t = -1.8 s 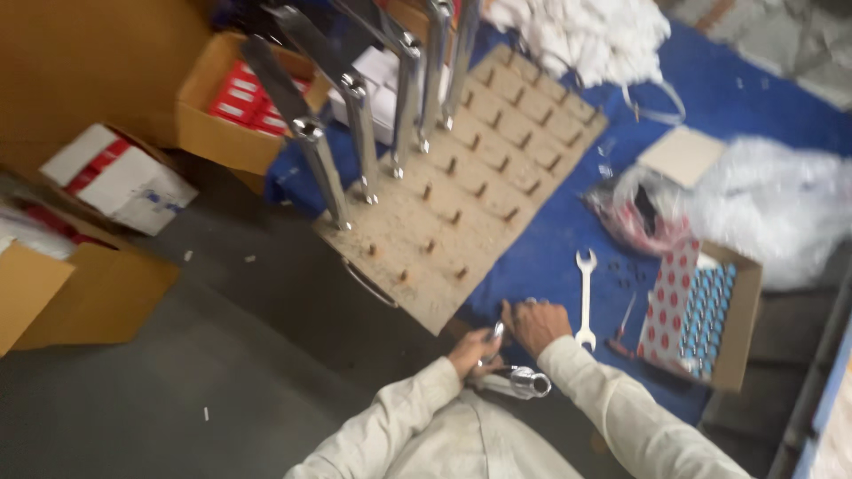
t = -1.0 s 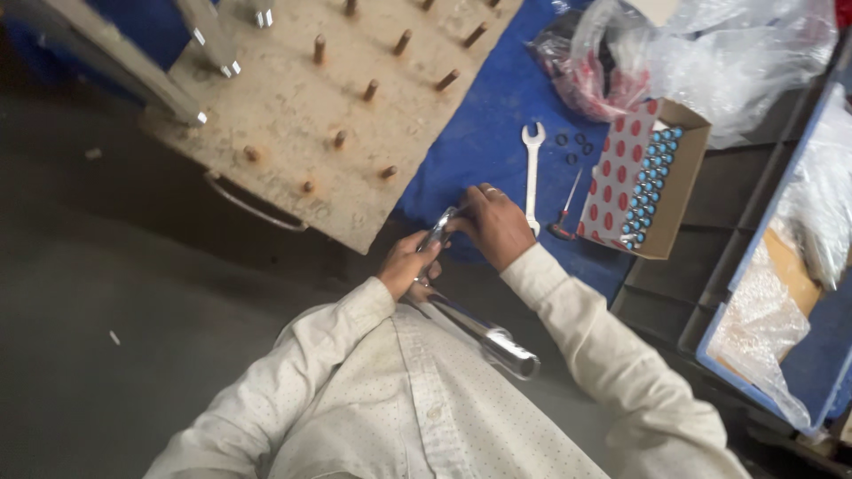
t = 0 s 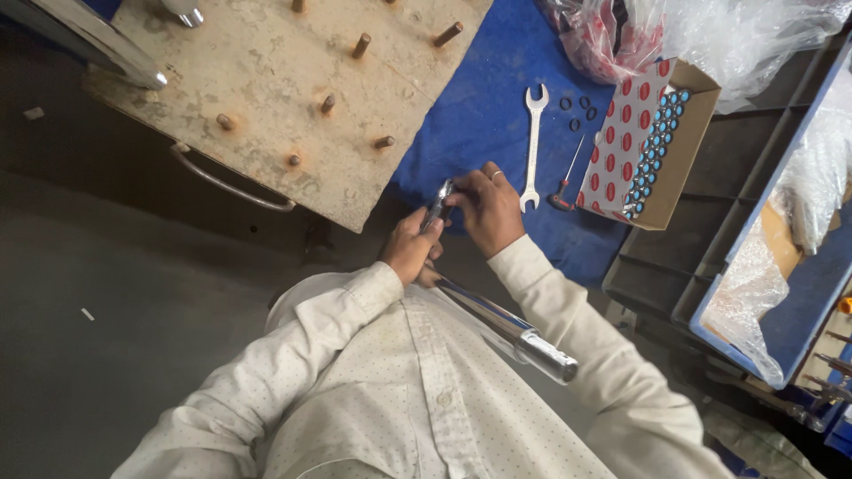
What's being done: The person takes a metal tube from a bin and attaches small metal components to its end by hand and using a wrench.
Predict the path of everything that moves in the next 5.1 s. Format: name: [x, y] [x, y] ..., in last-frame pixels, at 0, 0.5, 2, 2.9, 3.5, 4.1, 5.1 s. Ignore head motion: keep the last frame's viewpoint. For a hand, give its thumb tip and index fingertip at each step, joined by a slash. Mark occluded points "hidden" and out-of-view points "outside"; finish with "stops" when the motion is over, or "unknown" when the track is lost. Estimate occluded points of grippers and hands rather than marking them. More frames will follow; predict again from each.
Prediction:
chrome faucet tube with spout: [466, 303] [459, 304] [435, 299] [438, 299] [400, 243] [386, 225] [418, 269]
chrome aerator with blue insert: hidden [469, 192] [493, 181] stops
right hand: [452, 194]/[461, 183] [466, 196]/[474, 178] [550, 146]/[559, 146] [487, 191]/[500, 179] [516, 186]/[519, 179] [535, 207]/[541, 185] [553, 152]/[563, 133]

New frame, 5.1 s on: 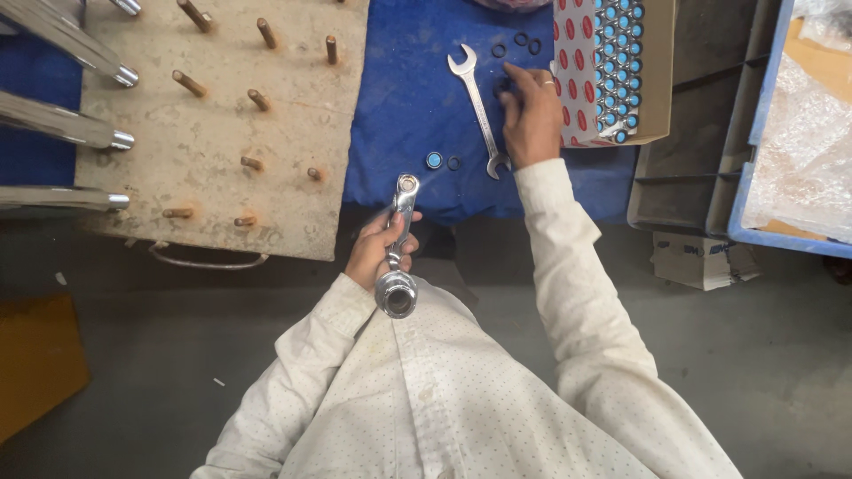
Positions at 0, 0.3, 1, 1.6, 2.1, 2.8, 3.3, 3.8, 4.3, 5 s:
chrome faucet tube with spout: [395, 270] [402, 282] [406, 292] [407, 288] [408, 291] [401, 286] [398, 286] [394, 285] [399, 284] [412, 269]
black rubber washer: [503, 84] [465, 149] [398, 187] [393, 188] hidden hidden hidden hidden hidden hidden
right hand: [506, 98]/[506, 73] [474, 140]/[475, 130] [413, 182]/[416, 172] [418, 191]/[413, 179] [414, 189]/[409, 179] [420, 191]/[408, 182] [416, 192]/[412, 186] [421, 191]/[421, 185] [598, 170]/[599, 101] [678, 196]/[673, 146]

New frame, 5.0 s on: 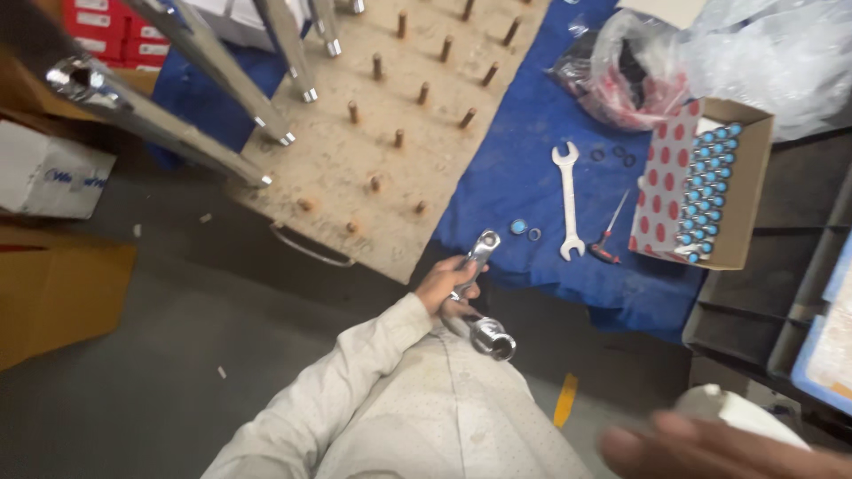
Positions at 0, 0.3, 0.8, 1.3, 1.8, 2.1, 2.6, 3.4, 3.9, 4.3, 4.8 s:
chrome faucet tube with spout: [466, 317] [469, 315] [462, 324] [458, 334] [461, 331] [465, 331] [465, 333] [468, 333] [465, 335] [473, 339] [494, 343]
chrome aerator with blue insert: [518, 228] [518, 228] [518, 228] [518, 228] [518, 228] [521, 237] [497, 241] stops
right hand: [737, 306]/[739, 262] [752, 297]/[754, 258] [740, 290]/[742, 263] [507, 259]/[508, 246] [530, 245]/[524, 228] [525, 242]/[521, 231] [508, 242]/[503, 233] [509, 252]/[496, 238] [504, 250]/[498, 236] [495, 249]/[510, 236] [489, 247]/[512, 253]

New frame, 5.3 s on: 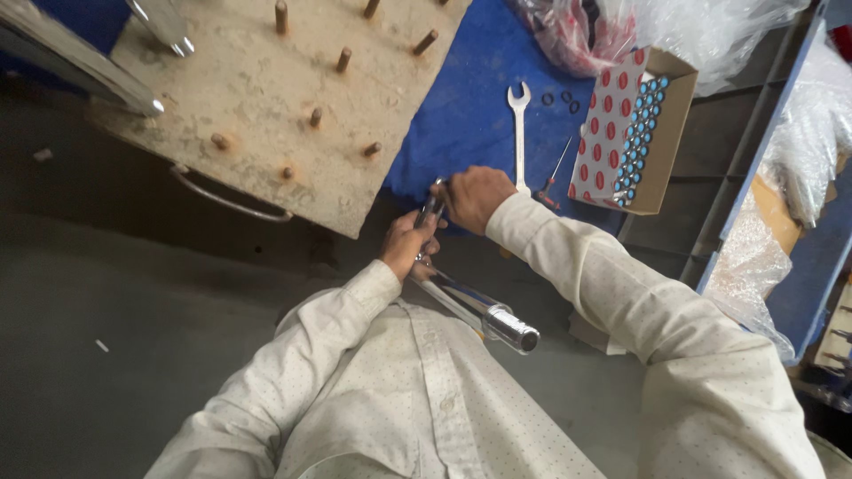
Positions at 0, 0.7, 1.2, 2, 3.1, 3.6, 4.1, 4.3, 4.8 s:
chrome faucet tube with spout: [457, 295] [458, 287] [455, 288] [437, 293] [437, 304] [434, 312] stops
double open-ended steel wrench: [519, 141] [519, 141] [519, 141] [529, 147] [548, 153] [531, 222] [482, 146] [503, 173] [489, 246]
chrome aerator with blue insert: [439, 188] hidden hidden [448, 189] [454, 196] [466, 205] stops
left hand: [432, 217]/[442, 227] [432, 214]/[441, 225] [432, 214]/[441, 225] [436, 215]/[443, 224] [440, 219]/[448, 230] [450, 225]/[457, 237] stops
right hand: [435, 185]/[462, 199] [450, 196]/[452, 175] [435, 183]/[459, 190] [518, 184]/[524, 181] [548, 176]/[571, 135] [507, 215]/[512, 209] [474, 191]/[481, 174] [478, 193]/[488, 188] [475, 218]/[474, 238]

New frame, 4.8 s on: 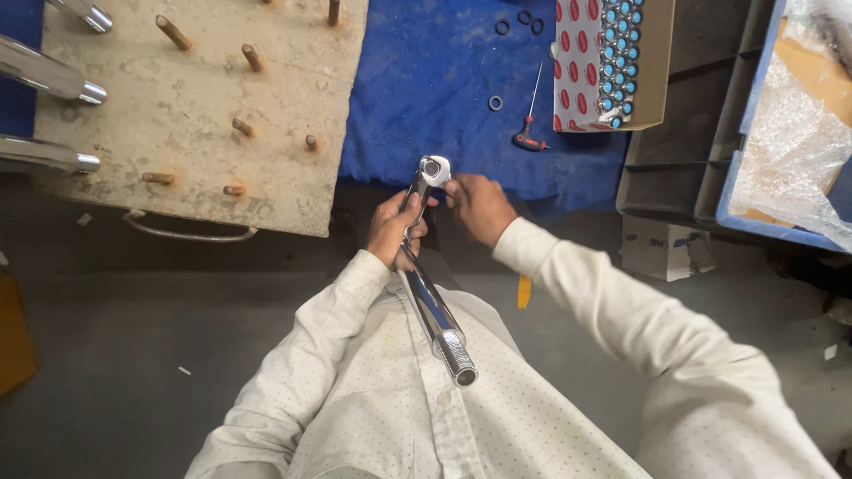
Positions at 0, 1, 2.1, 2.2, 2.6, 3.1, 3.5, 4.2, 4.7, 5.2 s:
double open-ended steel wrench: [473, 208] [445, 223] [435, 228] [448, 225] [473, 100] [448, 100] [478, 150] [479, 185] [497, 188] [480, 224]
right hand: [448, 181]/[454, 202] [438, 190]/[436, 210] [434, 191]/[424, 210] [444, 188]/[435, 211] [451, 145]/[448, 129] [436, 150]/[435, 138] [444, 152]/[448, 154] [454, 173]/[460, 183] [463, 173]/[465, 187] [477, 219]/[476, 239]

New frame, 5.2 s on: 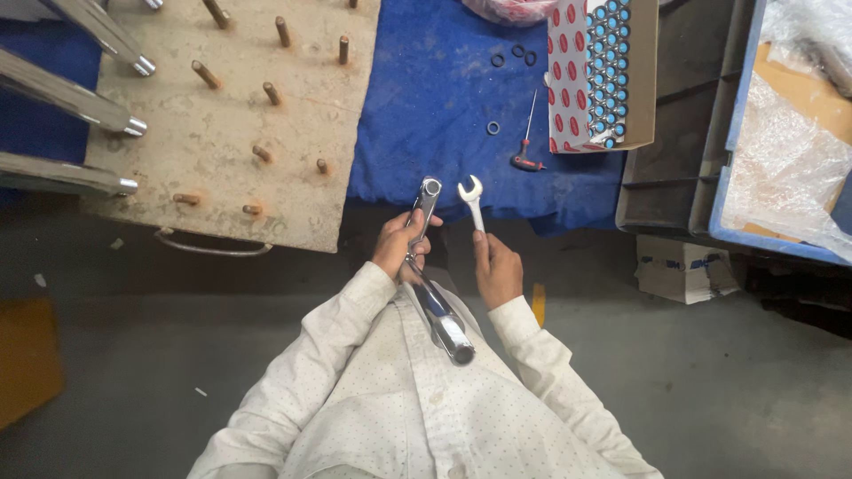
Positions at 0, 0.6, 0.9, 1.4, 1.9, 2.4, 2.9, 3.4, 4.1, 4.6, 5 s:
double open-ended steel wrench: [481, 237] [466, 223] [468, 228] [492, 226] [503, 192] [483, 164] [481, 207] [475, 218] [456, 234] [442, 236] [484, 234]
right hand: [477, 232]/[478, 252] [464, 217]/[469, 231] [470, 221]/[471, 234] [468, 219]/[474, 227] [480, 184]/[481, 198] [461, 167]/[469, 164] [462, 197]/[471, 198] [459, 202]/[461, 206] [448, 206]/[449, 225] [436, 204]/[426, 220] [484, 225]/[478, 255]

